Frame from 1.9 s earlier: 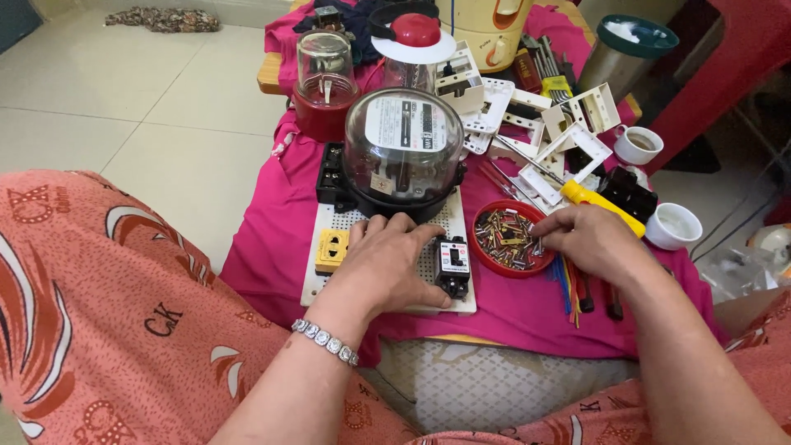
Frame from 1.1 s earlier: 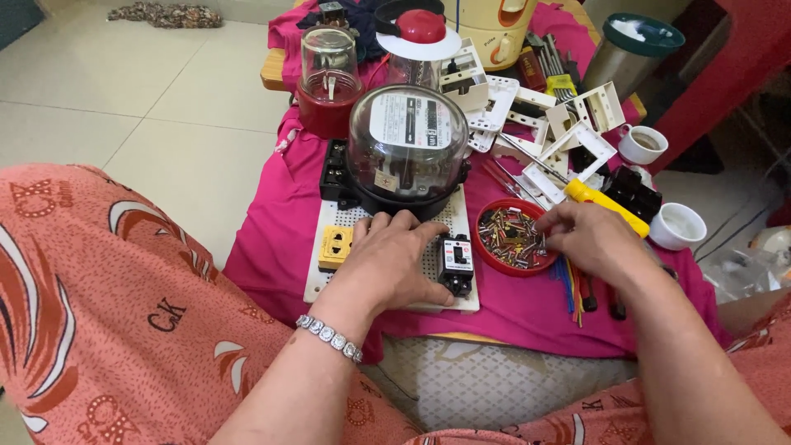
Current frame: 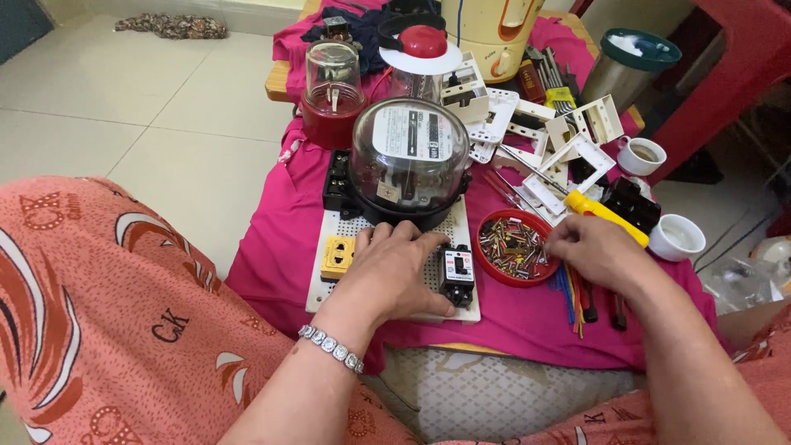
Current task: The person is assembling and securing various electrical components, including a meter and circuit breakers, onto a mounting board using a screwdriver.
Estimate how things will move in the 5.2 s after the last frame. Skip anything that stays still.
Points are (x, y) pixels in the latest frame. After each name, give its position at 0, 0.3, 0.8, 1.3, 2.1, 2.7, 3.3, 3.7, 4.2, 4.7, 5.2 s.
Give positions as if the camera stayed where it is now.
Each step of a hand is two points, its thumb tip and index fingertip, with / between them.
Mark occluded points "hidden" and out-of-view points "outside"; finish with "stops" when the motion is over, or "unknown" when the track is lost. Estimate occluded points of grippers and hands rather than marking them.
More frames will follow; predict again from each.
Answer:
small metal screw: (544, 247) (539, 232) (518, 249) (474, 281) (464, 279) (461, 292) (457, 297) (457, 297) (456, 299) hidden hidden
left hand: (448, 319)/(441, 235) (444, 316)/(443, 235) (446, 318)/(442, 235) (443, 304)/(439, 231) (455, 298)/(434, 233) (454, 304)/(439, 239) (450, 313)/(440, 239) (449, 312)/(440, 239) (446, 314)/(439, 237) (455, 312)/(442, 237) (457, 304)/(442, 240)
right hand: (553, 249)/(555, 250) (548, 232)/(543, 237) (530, 249)/(528, 249) (487, 287)/(479, 278) (478, 284)/(466, 276) (476, 296)/(467, 288) (474, 298)/(464, 295) (471, 304)/(463, 300) (471, 304)/(462, 302) (552, 251)/(543, 240) (600, 239)/(605, 210)

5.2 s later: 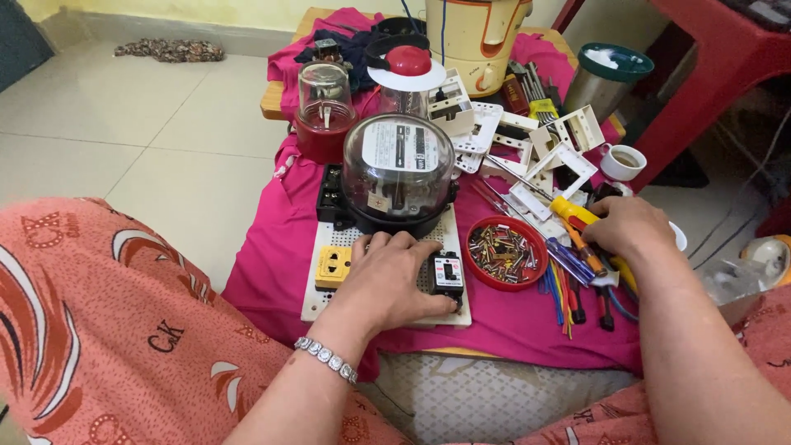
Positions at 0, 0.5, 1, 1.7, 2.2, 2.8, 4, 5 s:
yellow and red screwdriver: (570, 211) (563, 192) (635, 191) (575, 183) (559, 134) (532, 115) (511, 171) (522, 190)
left hand: (450, 309)/(434, 247) (452, 309)/(438, 249) (454, 309)/(438, 247) (462, 224)/(442, 213) (434, 233)/(441, 217) (453, 260)/(455, 248) (459, 283)/(455, 271) (435, 325)/(447, 245)
right hand: (589, 241)/(594, 213) (575, 205)/(592, 197) (715, 172)/(689, 178) (630, 143)/(606, 165) (519, 158)/(514, 153) (489, 172)/(477, 171) (478, 234)/(470, 230) (485, 267)/(468, 248)

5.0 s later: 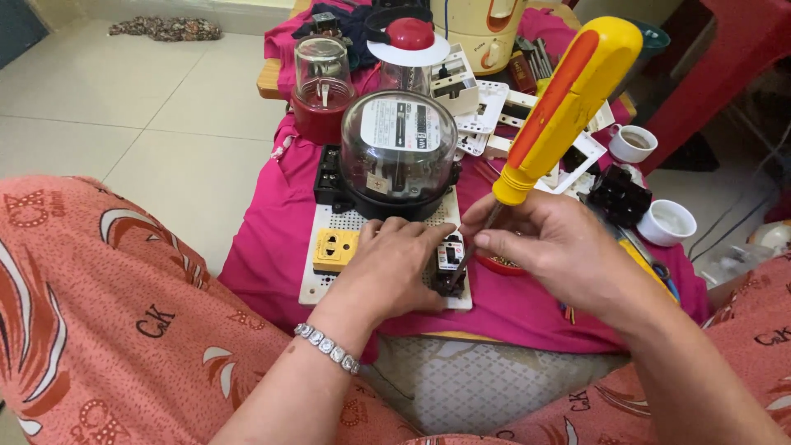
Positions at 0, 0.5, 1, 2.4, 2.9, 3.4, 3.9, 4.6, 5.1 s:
yellow and red screwdriver: (525, 164) (521, 166) (522, 164) (510, 174) (511, 173) (504, 173) (490, 183) (502, 179) (493, 172)
right hand: (486, 247)/(469, 228) (476, 245)/(475, 234) (475, 244)/(474, 239) (465, 253)/(461, 248) (512, 138)/(486, 42) (478, 102)/(492, 97) (451, 169)/(471, 123) (471, 175)/(507, 81) (456, 203)/(479, 133)

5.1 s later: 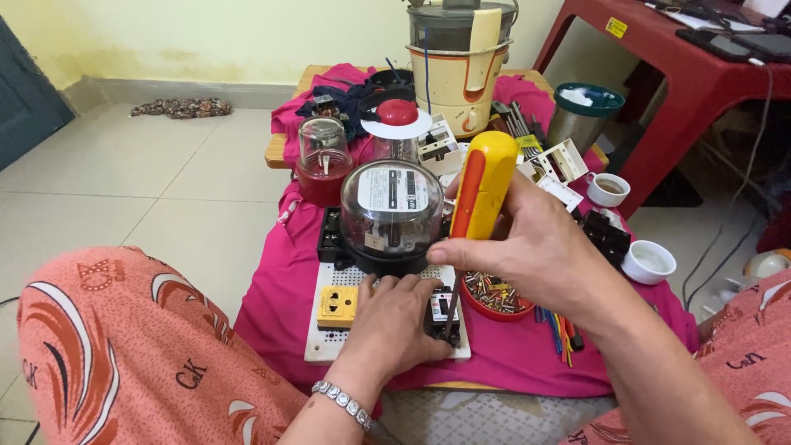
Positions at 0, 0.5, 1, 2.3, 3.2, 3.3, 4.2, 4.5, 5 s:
yellow and red screwdriver: (467, 232) (456, 229) (465, 231) (474, 245) (475, 240) (474, 244) (463, 244) (460, 243) (482, 249)
right hand: (437, 260)/(453, 199) (435, 257)/(443, 187) (434, 251)/(479, 190) (462, 244)/(442, 173) (450, 259)/(454, 205) (470, 265)/(445, 199) (453, 276)/(452, 242) (443, 270)/(462, 232) (459, 227)/(449, 153)

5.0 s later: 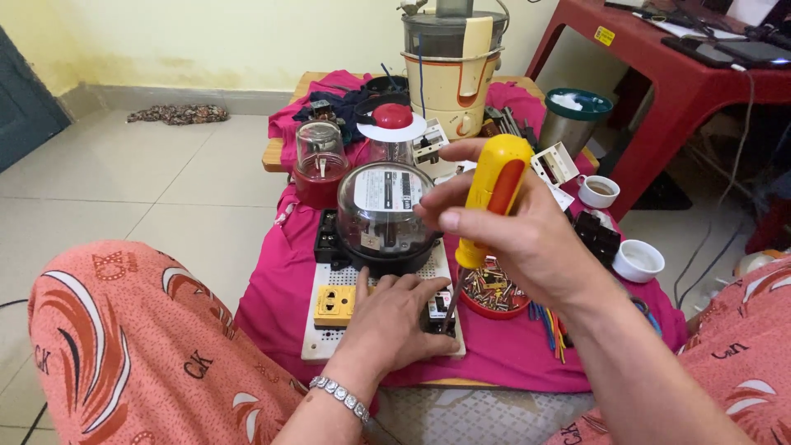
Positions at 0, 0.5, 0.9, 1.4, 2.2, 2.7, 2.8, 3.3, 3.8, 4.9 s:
yellow and red screwdriver: (475, 244) (468, 236) (467, 234) (458, 243) (461, 243) (463, 240) (466, 241) (461, 239) (459, 245) (448, 244)
right hand: (451, 222)/(442, 151) (434, 177)/(454, 171) (439, 185)/(427, 158) (425, 200)/(405, 144) (419, 191)/(458, 181) (426, 191)/(472, 170) (426, 202)/(467, 173) (423, 208)/(454, 161) (426, 220)/(437, 168) (409, 210)/(391, 179)

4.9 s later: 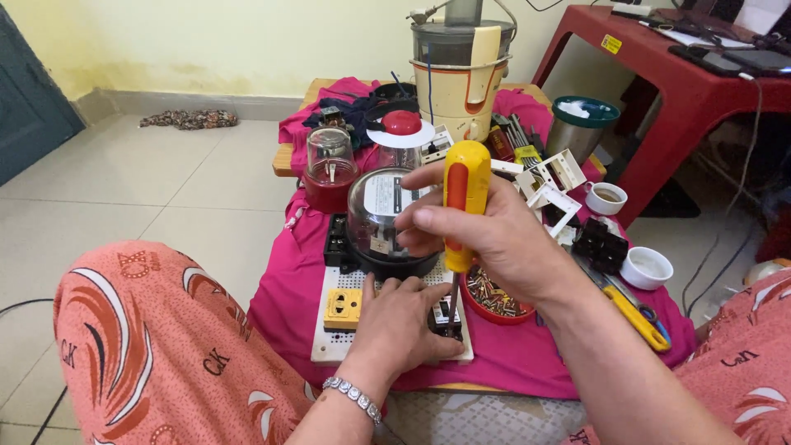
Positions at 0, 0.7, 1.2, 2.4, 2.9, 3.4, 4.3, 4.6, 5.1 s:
yellow and red screwdriver: (459, 247) (454, 236) (473, 236) (469, 245) (461, 239) (469, 238) (461, 249) (466, 233) (457, 242)
right hand: (422, 214)/(403, 183) (430, 195)/(442, 160) (444, 183)/(461, 184) (470, 264)/(440, 207) (440, 263)/(451, 221) (461, 262)/(433, 205) (433, 223)/(408, 190) (433, 190)/(436, 192) (425, 192)/(421, 179)

